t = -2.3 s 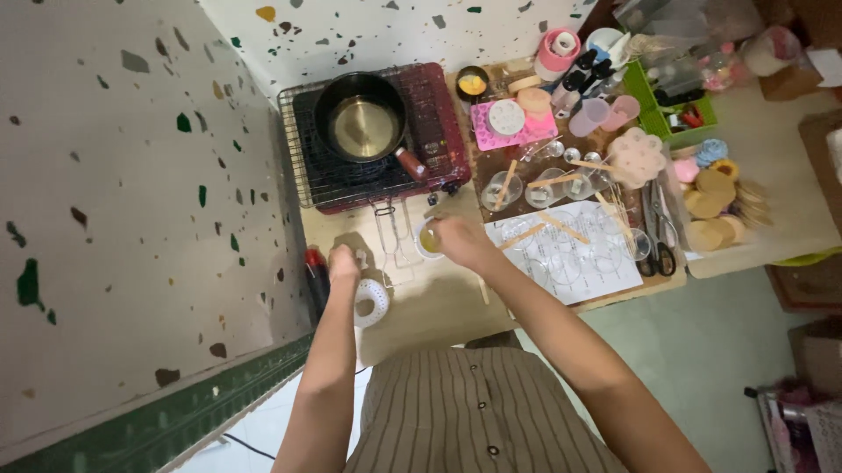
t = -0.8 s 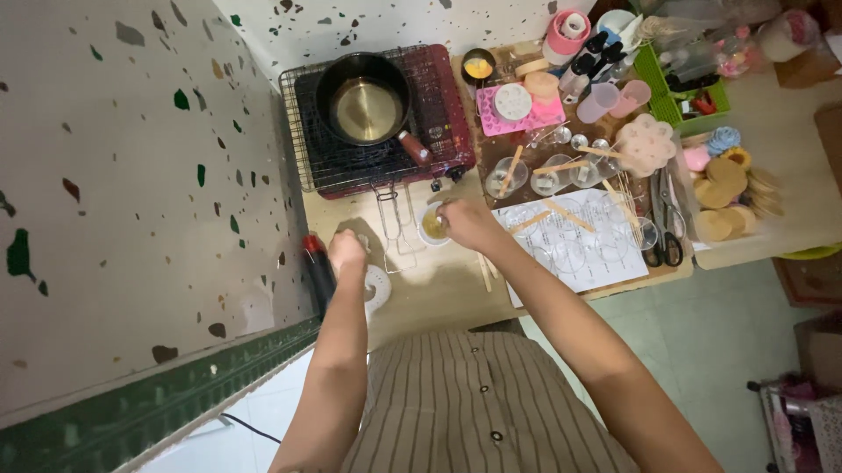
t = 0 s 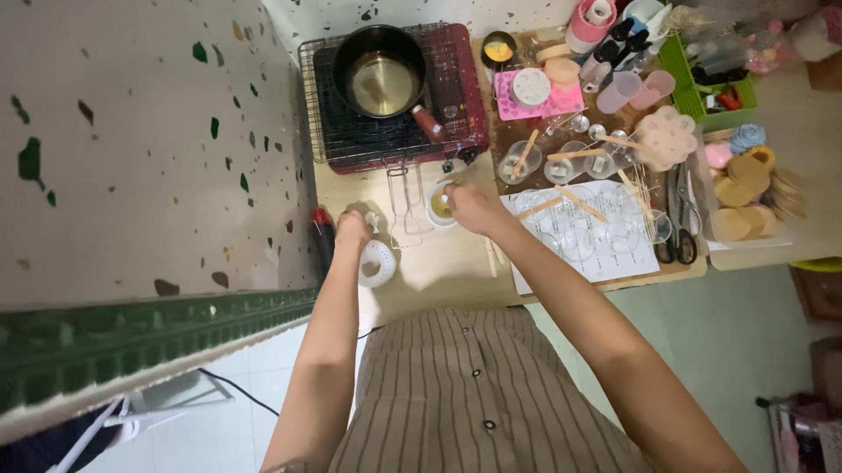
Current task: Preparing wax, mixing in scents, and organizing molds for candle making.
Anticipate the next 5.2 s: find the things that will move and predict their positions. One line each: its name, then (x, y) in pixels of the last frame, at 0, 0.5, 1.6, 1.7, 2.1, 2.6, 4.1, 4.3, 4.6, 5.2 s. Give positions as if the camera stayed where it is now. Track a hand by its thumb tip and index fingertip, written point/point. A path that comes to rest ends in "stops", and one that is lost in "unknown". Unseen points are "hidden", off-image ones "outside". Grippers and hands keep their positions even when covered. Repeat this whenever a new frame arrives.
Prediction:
left hand: (369, 228)/(358, 224) (375, 244)/(360, 231) (434, 218)/(427, 184) (432, 214)/(427, 184) (432, 218)/(425, 189) (426, 217)/(422, 188) stops
right hand: (452, 204)/(446, 198) (460, 191)/(454, 182) (446, 193)/(441, 187) (451, 190)/(437, 182) (444, 198)/(440, 194) stops

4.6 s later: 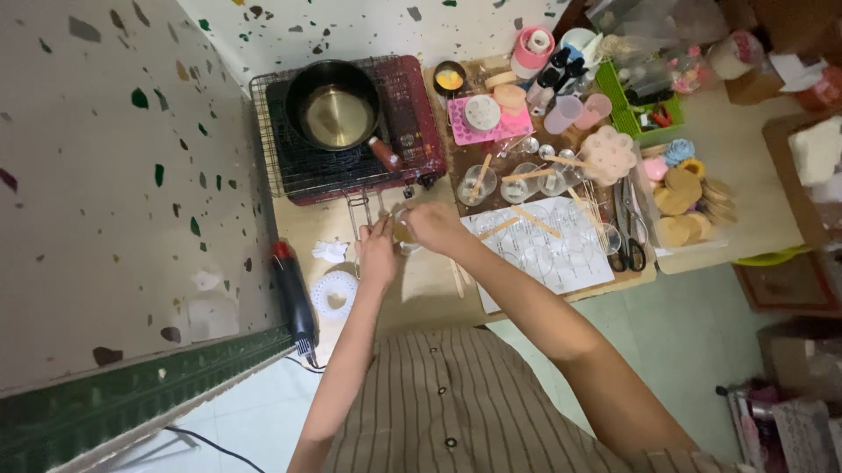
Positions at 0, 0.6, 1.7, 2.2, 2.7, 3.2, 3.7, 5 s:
left hand: (398, 250)/(391, 215) (394, 250)/(389, 212) (433, 276)/(397, 248) (433, 277)/(399, 248) (432, 275)/(399, 249) (434, 276)/(396, 259) (434, 277)/(397, 261) (395, 307)/(399, 307)
right hand: (407, 223)/(402, 220) (405, 223)/(404, 221) (414, 226)/(408, 220) (415, 227)/(418, 226) (415, 226)/(416, 224) (416, 225)/(412, 222) (412, 222)/(412, 218) (617, 123)/(613, 120)

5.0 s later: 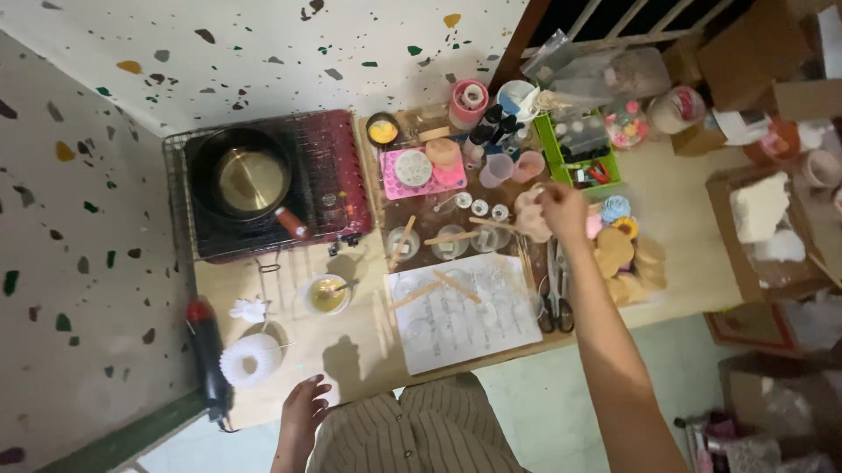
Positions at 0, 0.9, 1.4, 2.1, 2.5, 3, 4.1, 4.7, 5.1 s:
translucent lilac measuring cup: (496, 171) (496, 169) (440, 275) (352, 345) (349, 354) stops
left hand: (314, 381)/(323, 378) (354, 415)/(360, 412) (344, 395)/(350, 386) (338, 397)/(344, 385) (333, 380)/(340, 370) (330, 385)/(337, 377) (323, 396)/(330, 388) (369, 395)/(372, 398) (375, 415)/(379, 413)
right hand: (544, 191)/(541, 186) (511, 194)/(507, 180) (469, 297)/(458, 290) (364, 365)/(357, 349) (391, 402)/(398, 393) (417, 356)/(420, 346) (498, 354)/(499, 345) (394, 386)/(393, 378) (388, 378)/(391, 382)

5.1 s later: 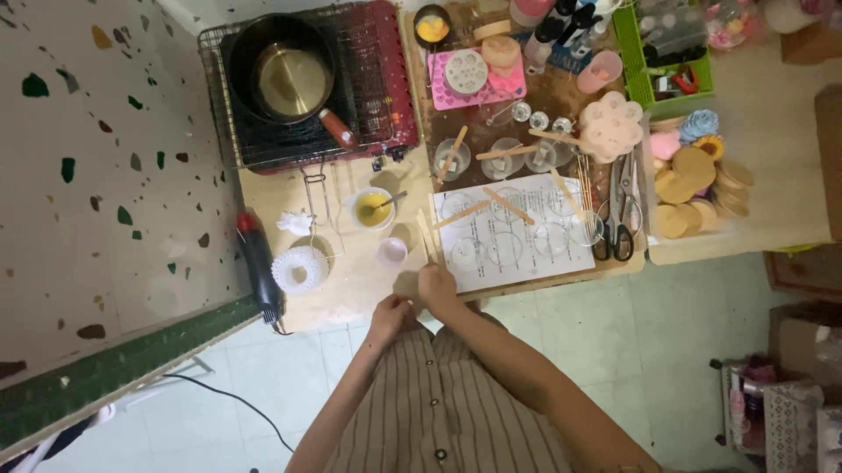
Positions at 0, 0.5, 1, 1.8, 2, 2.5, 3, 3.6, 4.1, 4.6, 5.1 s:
metal spoon: (388, 202) (388, 202) (388, 202) (388, 202) (388, 202) (388, 202) (388, 202) (388, 202) (388, 202) (388, 202) (364, 189)
pale wooden stick: (428, 250) (448, 283) (469, 250) (463, 245) (462, 246) (456, 245) (575, 221) (606, 231) (452, 266) (389, 216) (394, 239)
left hand: (408, 303)/(412, 303) (434, 273)/(438, 271) (458, 252)/(459, 239) (455, 253)/(456, 248) (453, 253)/(454, 246) (450, 252)/(451, 245) (453, 260)/(446, 239) (446, 252)/(439, 233) (419, 270)/(416, 255) (353, 266)/(350, 259) (338, 212)/(334, 183)
right hand: (422, 273)/(424, 277) (466, 308)/(468, 301) (484, 253)/(483, 251) (471, 250)/(472, 250) (469, 251)/(471, 251) (463, 254)/(466, 256) (586, 237)/(587, 234) (605, 249)/(603, 245) (468, 288)/(464, 281) (398, 227)/(406, 228) (366, 185)/(362, 178)

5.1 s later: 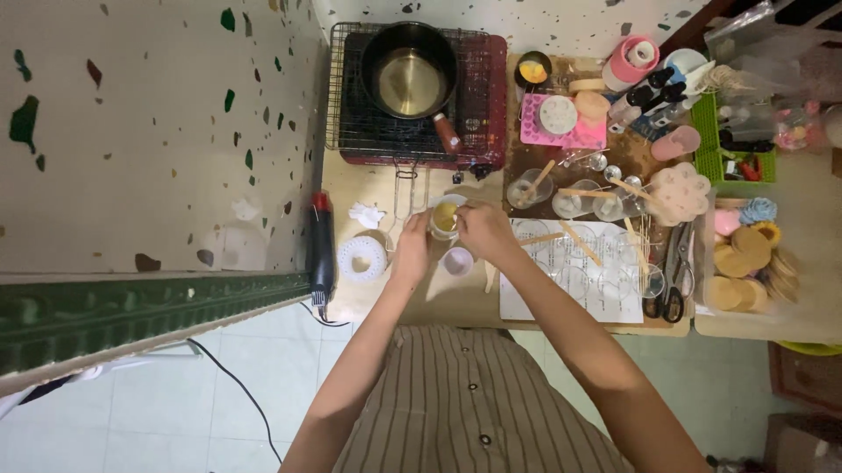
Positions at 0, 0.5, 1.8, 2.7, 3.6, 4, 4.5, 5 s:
metal spoon: (455, 218) (450, 215) (463, 207) (475, 212) (461, 205) stops
translucent lilac measuring cup: (457, 261) (457, 261) (447, 258) (438, 268) (459, 259) (452, 255) stops
left hand: (426, 234)/(431, 206) (427, 237)/(434, 211) (452, 275)/(442, 249) (447, 287)/(435, 249) (448, 283)/(438, 250) (402, 295)/(400, 283) (388, 306)/(389, 308) (422, 286)/(409, 266)
right hand: (460, 215)/(457, 208) (459, 217)/(449, 210) (477, 228)/(467, 216) (494, 237)/(485, 224) (464, 210)/(461, 203) (469, 160)/(480, 140) (542, 142)/(542, 123) (667, 111)/(671, 100)

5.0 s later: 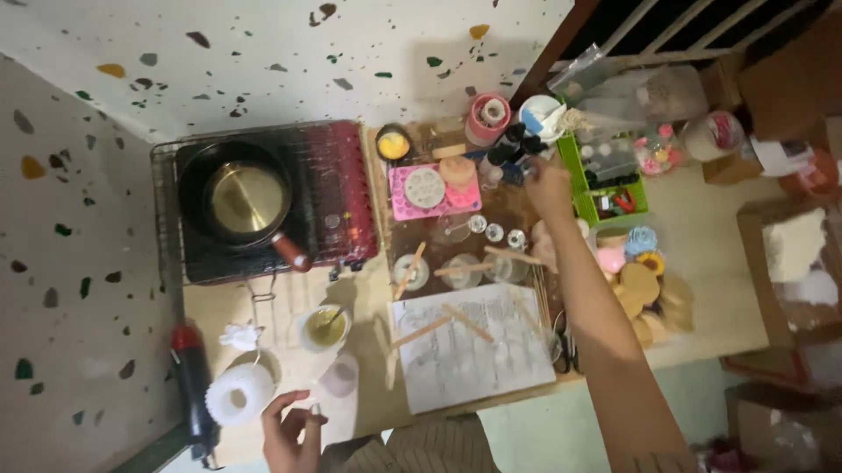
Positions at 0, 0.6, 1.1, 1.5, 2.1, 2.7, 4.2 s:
small dark bottle with white label: hidden hidden (550, 185) (545, 180) (403, 352) (305, 458) (258, 425)
black bottle cap: hidden hidden (573, 174) (559, 173) (422, 334) outside hidden
left hand: (313, 415)/(293, 398) (320, 406)/(303, 393) (324, 397)/(311, 377) (326, 398)/(312, 380) (423, 372)/(398, 328) (323, 443)/(342, 398) (271, 441)/(255, 419)
right hand: (535, 167)/(537, 156) (520, 165)/(525, 155) (588, 183)/(576, 164) (568, 178)/(565, 164) (427, 339)/(435, 318) outside/(296, 468) (376, 344)/(385, 304)

